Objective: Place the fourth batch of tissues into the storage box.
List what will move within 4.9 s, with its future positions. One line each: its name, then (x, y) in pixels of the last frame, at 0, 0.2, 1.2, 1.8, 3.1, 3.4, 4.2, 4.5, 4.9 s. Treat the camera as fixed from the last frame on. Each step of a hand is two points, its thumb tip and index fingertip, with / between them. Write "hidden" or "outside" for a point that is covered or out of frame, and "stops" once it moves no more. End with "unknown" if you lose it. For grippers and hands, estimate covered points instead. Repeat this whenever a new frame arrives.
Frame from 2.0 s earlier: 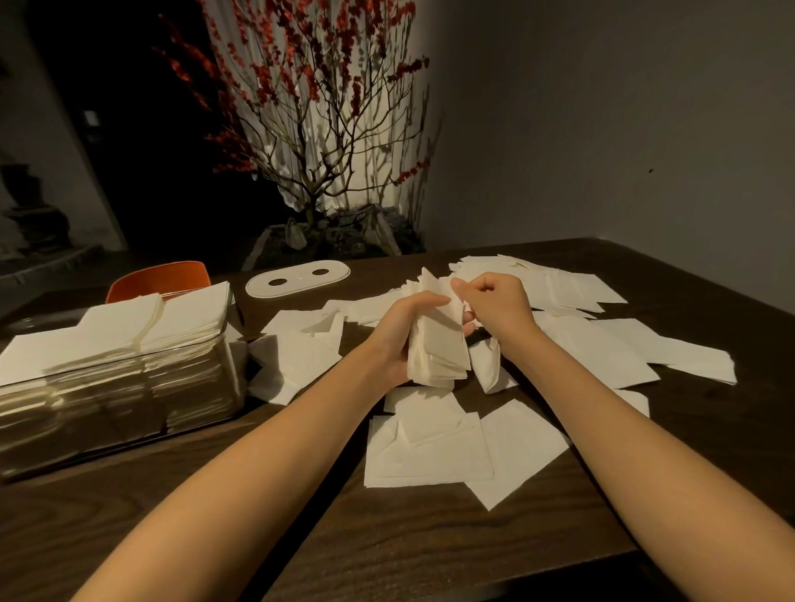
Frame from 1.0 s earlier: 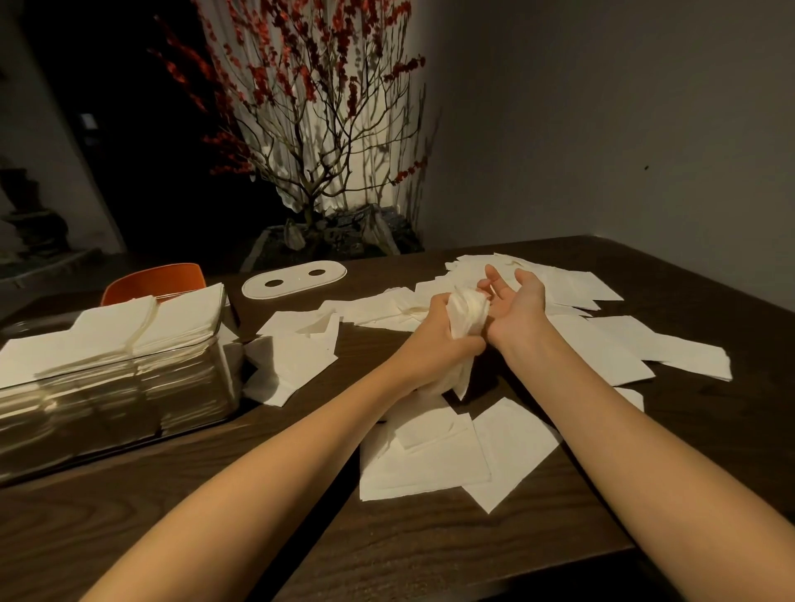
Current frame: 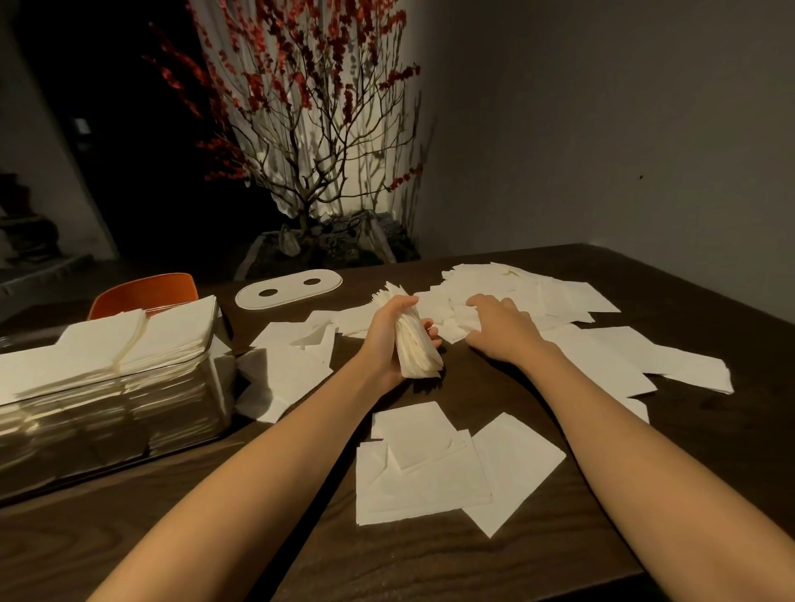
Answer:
stack of folded white tissues: (412, 338) (409, 337) (396, 335) (388, 334) (385, 286) (409, 303) (396, 344) stops
loose bunch of white tissues: (452, 317) (453, 317) (422, 317) (417, 290) (434, 323) (440, 352) (418, 314) (425, 317) (416, 324)
left hand: (421, 301)/(422, 312) (415, 302)/(420, 313) (398, 303)/(402, 309) (384, 301)/(397, 304) (397, 296)/(363, 250) (448, 295)/(402, 280) (378, 282)/(409, 292) (369, 286)/(407, 297) (395, 296)/(408, 305)
right hand: (466, 331)/(466, 298) (472, 321)/(463, 296) (441, 314)/(438, 306) (419, 289)/(417, 285) (425, 319)/(426, 307) (419, 322)/(411, 308) (422, 315)/(415, 297) (424, 321)/(423, 308) (411, 320)/(409, 316)

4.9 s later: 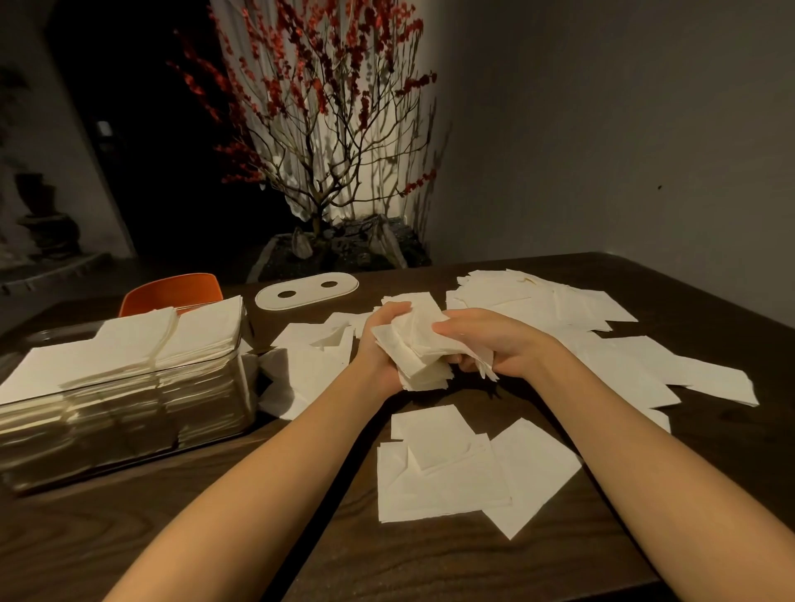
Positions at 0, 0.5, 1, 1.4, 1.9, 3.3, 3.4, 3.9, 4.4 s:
stack of folded white tissues: (412, 350) (398, 338) (397, 337) (426, 344) (402, 336) (427, 329) (427, 330) (433, 342) (446, 348)
left hand: (415, 301)/(427, 310) (383, 294)/(404, 299) (391, 295)/(400, 299) (412, 283)/(430, 306) (389, 299)/(402, 307) (417, 304)/(413, 308) (415, 301)/(410, 305) (433, 346)/(401, 305) (437, 344)/(434, 303)
right hand: (430, 324)/(427, 320) (427, 327)/(424, 328) (448, 318)/(445, 326) (434, 304)/(440, 302) (398, 310)/(403, 292) (429, 320)/(431, 321) (433, 340)/(433, 320) (455, 321)/(452, 296) (459, 304)/(458, 306)

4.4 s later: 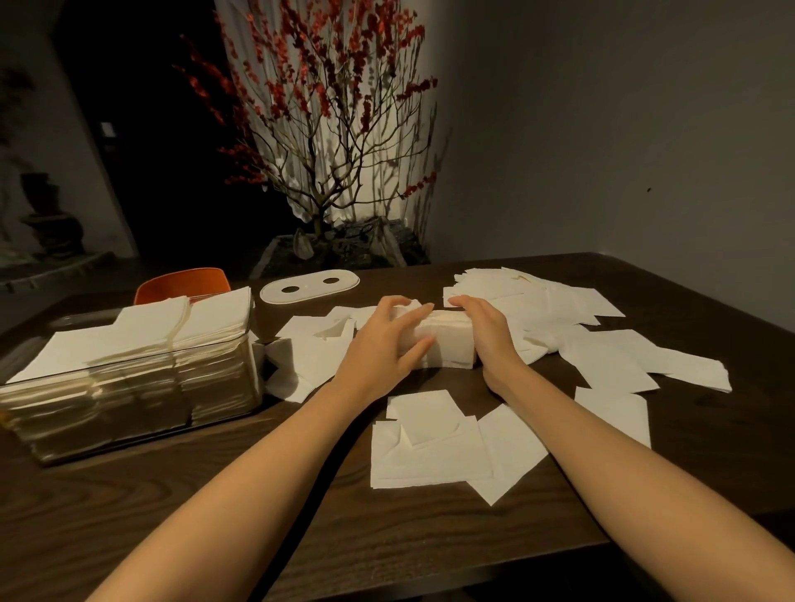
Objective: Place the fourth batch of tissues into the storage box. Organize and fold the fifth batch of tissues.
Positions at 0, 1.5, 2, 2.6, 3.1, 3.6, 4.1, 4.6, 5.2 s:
stack of folded white tissues: (441, 338) (441, 345) (430, 343) (430, 329) (431, 338) (432, 335) (433, 331) (357, 299) (128, 319)
left hand: (432, 333)/(430, 295) (440, 343)/(432, 299) (427, 326)/(391, 293) (426, 349)/(397, 305) (430, 337)/(387, 300) (430, 346)/(395, 310) (430, 321)/(413, 316) (349, 273)/(331, 294) (158, 274)/(140, 298)
right hand: (454, 297)/(453, 299) (448, 301)/(440, 298) (435, 310)/(431, 297) (442, 337)/(434, 312) (444, 294)/(446, 294) (438, 347)/(441, 312) (437, 302)/(447, 303) (380, 265)/(394, 285) (185, 290)/(222, 312)

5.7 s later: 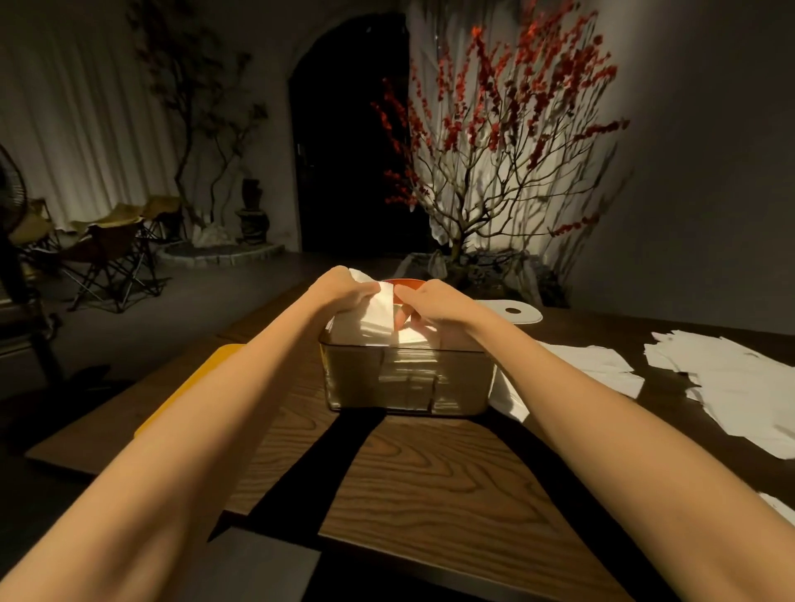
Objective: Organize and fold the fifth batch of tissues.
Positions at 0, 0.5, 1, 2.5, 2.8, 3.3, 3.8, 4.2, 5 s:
stack of folded white tissues: (368, 310) (371, 325) (352, 314) (364, 319) (364, 319) (364, 319) hidden hidden hidden
yellow slotted lid: (199, 379) (199, 379) (199, 379) (213, 388) (219, 386) (251, 343) (319, 288) (391, 295) (414, 321)
left hand: (379, 282)/(358, 284) (366, 305)/(354, 280) (393, 320)/(384, 305) (280, 388)/(263, 388) (281, 378)/(265, 393) (298, 325)/(281, 345) (359, 297)/(336, 313) (426, 324)/(403, 314) (401, 317)/(402, 318)
right hand: (395, 285)/(397, 328) (393, 316)/(394, 332) (412, 320)/(407, 332) (282, 333)/(281, 342) (286, 329)/(284, 339) (309, 308)/(300, 314) (381, 280)/(389, 266) (438, 288)/(459, 279) (447, 317)/(456, 307)

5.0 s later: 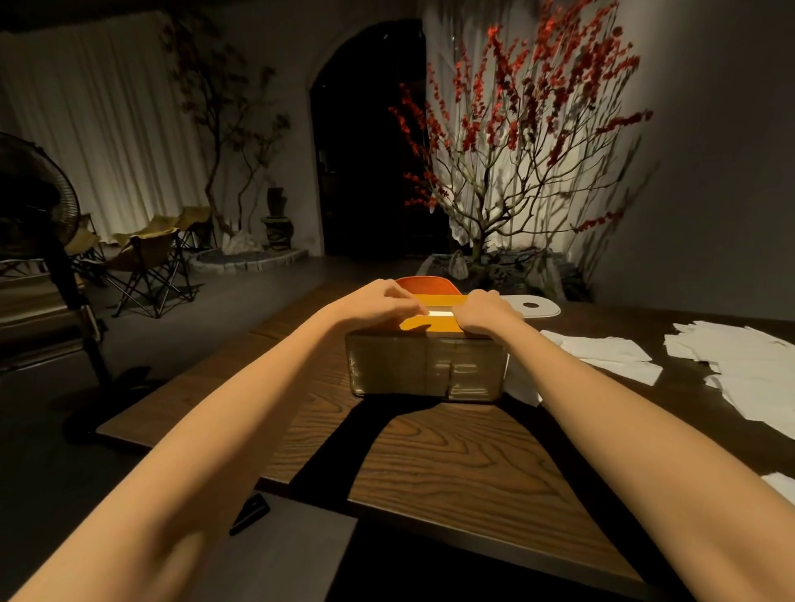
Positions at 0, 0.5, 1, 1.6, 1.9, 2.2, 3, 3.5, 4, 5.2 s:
yellow slotted lid: (432, 313) (423, 312) (426, 313) (422, 316) (421, 318) (421, 319) (340, 315) (323, 308) (313, 308) (313, 308)
clear storage box: (426, 365) (426, 365) (426, 365) (426, 365) (426, 365) (428, 369) (339, 373) (326, 365) (303, 358) (303, 358)
orange plastic container: (427, 285) (427, 285) (427, 285) (427, 285) (427, 285) (427, 285) (427, 285) (427, 285) (416, 302) (429, 363)
left hand: (419, 309)/(421, 310) (385, 300)/(381, 304) (397, 306)/(383, 287) (400, 305)/(388, 291) (404, 311)/(391, 290) (407, 314)/(398, 293) (317, 319)/(312, 308) (308, 305)/(310, 312) (389, 297)/(399, 287) (446, 339)/(441, 344)
right hand: (464, 309)/(473, 300) (463, 306)/(472, 309) (462, 310)/(477, 309) (445, 303)/(457, 300) (434, 305)/(458, 295) (437, 302)/(452, 299) (380, 307)/(383, 334) (370, 299)/(365, 310) (410, 298)/(403, 292) (467, 338)/(460, 342)

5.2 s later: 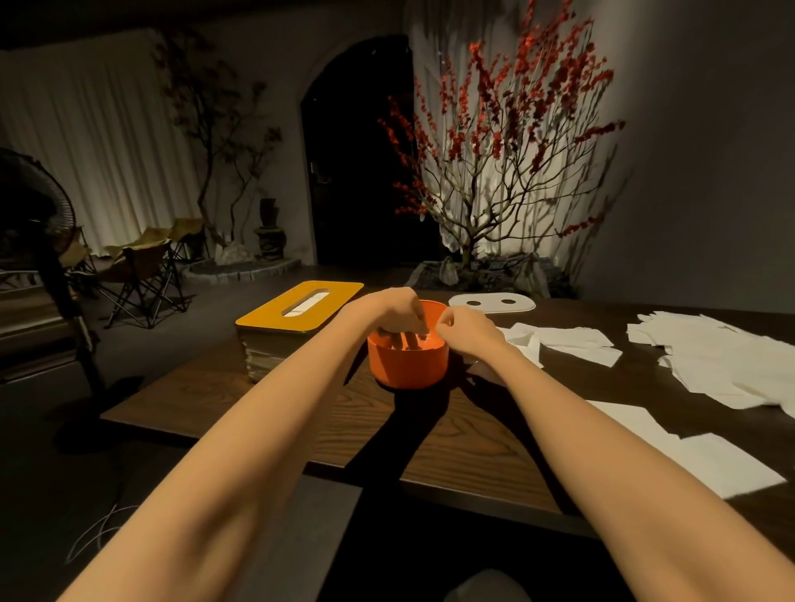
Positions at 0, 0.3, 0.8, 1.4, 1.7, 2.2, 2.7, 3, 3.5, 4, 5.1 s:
small folded white tissue: (625, 418) (625, 418) (625, 418) (590, 398) (568, 370) (559, 337) (551, 336) (546, 334) hidden hidden hidden
flat rectangular white tissue: (652, 442) (652, 442) (652, 442) (591, 421) (573, 390) (578, 377) (578, 377) (578, 377) (587, 378) (586, 374) (563, 373)
square white tissue: (727, 464) (727, 464) (727, 464) (668, 437) (619, 397) (613, 370) (607, 363) (606, 363) (610, 362) (602, 357) (588, 344)
left hand: (423, 326)/(419, 332) (465, 323)/(467, 327) (588, 401)/(573, 386) (587, 412)/(575, 372) (569, 380)/(562, 368) (561, 339)/(553, 343) (568, 332)/(565, 345) (564, 330)/(551, 333) (605, 371)/(557, 349) (609, 377)/(548, 350) (577, 366)/(548, 348)
right hand: (443, 327)/(438, 331) (481, 336)/(480, 336) (593, 378)/(597, 387) (627, 400)/(627, 407) (604, 383)/(607, 381) (588, 361)/(581, 357) (596, 355)/(614, 341) (590, 363)/(610, 360) (604, 358)/(611, 354) (591, 357)/(614, 352) (573, 324)/(570, 305)

